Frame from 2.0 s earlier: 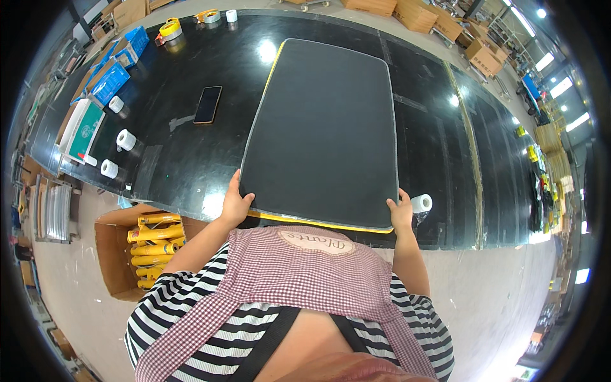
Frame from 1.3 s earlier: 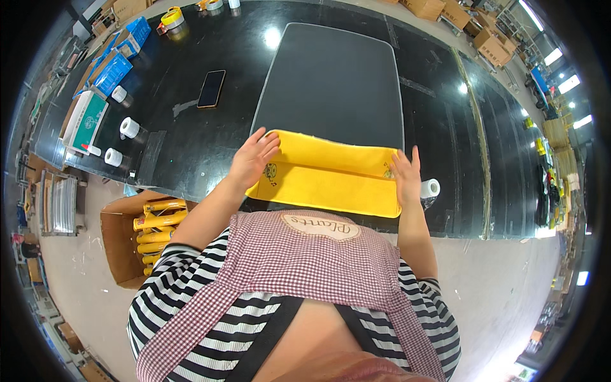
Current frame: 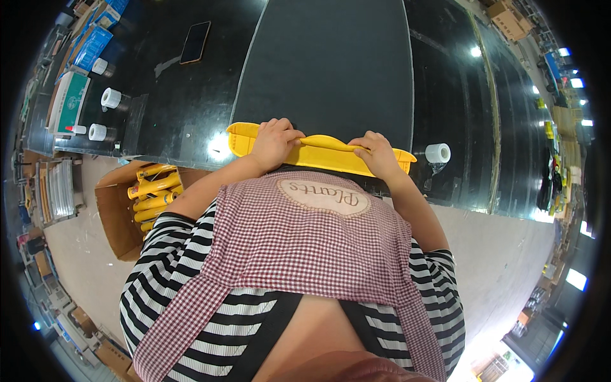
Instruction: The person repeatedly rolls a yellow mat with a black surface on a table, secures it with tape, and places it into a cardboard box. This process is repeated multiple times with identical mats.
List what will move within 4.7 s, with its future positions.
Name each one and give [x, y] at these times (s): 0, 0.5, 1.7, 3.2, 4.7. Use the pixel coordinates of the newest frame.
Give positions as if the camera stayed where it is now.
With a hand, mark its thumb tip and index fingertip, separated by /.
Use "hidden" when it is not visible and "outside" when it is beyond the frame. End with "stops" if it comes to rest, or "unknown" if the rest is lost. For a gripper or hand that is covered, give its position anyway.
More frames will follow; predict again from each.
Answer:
yellow mat with black backing: [327, 76] [326, 71] [327, 72] [329, 39] [317, 59]
left hand: [295, 140]/[301, 136] [300, 125]/[297, 121] [270, 123]/[262, 117] [314, 56]/[306, 37] [315, 99]/[318, 80]
right hand: [356, 150]/[354, 144] [358, 139]/[365, 137] [382, 145]/[388, 141] [375, 94]/[381, 81] [358, 118]/[369, 93]

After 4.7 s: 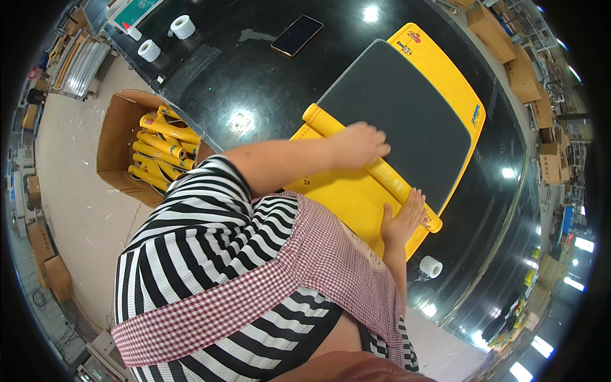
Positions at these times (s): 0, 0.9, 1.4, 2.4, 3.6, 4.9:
yellow mat with black backing: [393, 134] [379, 163] [370, 172] [391, 154] [363, 195] [356, 197]
roll of clear tape: [431, 266] [431, 266] [431, 266] [431, 266] [428, 265] [351, 238]
left hand: [369, 169]/[382, 153] [339, 184]/[351, 162] [285, 136]/[285, 119] [385, 166]/[398, 144] [339, 201]/[357, 180] [372, 183]/[372, 178]
right hand: [389, 203]/[413, 189] [373, 207]/[391, 195] [402, 246]/[416, 241] [412, 185]/[427, 174] [432, 267]/[436, 254] [350, 215]/[398, 193]

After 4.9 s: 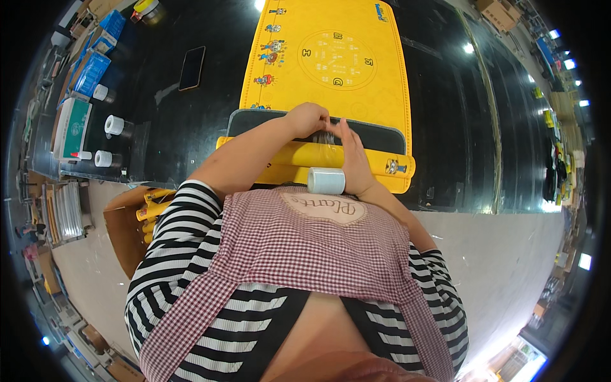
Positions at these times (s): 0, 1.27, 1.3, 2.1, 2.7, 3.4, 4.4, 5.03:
yellow mat with black backing: [317, 148] [316, 100] [317, 97] [319, 124] [314, 63] [239, 78] [161, 219] [161, 219]
yellow mat with black backing: [329, 81] [329, 81] [329, 81] [329, 81] [329, 81] [329, 81] [321, 90] [357, 72]
roll of clear tape: [326, 180] [324, 88] [326, 80] [328, 167] [324, 41] [438, 167] stops
left hand: [325, 128]/[324, 125] [305, 110]/[316, 79] [306, 107]/[316, 77] [305, 139]/[311, 115] [311, 79]/[305, 51] [246, 94]/[246, 94] [248, 151]/[244, 147] [326, 156]/[329, 143]
right hand: [320, 165]/[342, 118] [324, 96]/[320, 82] [325, 89]/[322, 78] [331, 163]/[325, 143] [322, 49]/[322, 39] [447, 168]/[441, 165] [409, 157]/[411, 153] [314, 88]/[332, 82]

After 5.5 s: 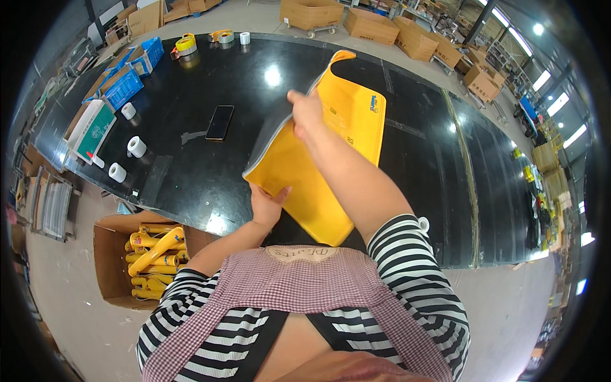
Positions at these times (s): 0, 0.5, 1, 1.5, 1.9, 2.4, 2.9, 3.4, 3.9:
yellow mat with black backing: [325, 158] [358, 165] [331, 178] [395, 31] [328, 148] [323, 155] [321, 147] [319, 158] [318, 168]
left hand: [290, 188]/[262, 168] [221, 154]/[226, 142] [259, 157]/[259, 150] unknown
right hand: [290, 91]/[300, 83] [451, 159]/[447, 146] [404, 197]/[396, 194] [477, 58]/[471, 45] [389, 179]/[391, 168] [391, 226]/[383, 225] [346, 204]/[347, 190] [341, 225]/[339, 212] [337, 237]/[335, 228]

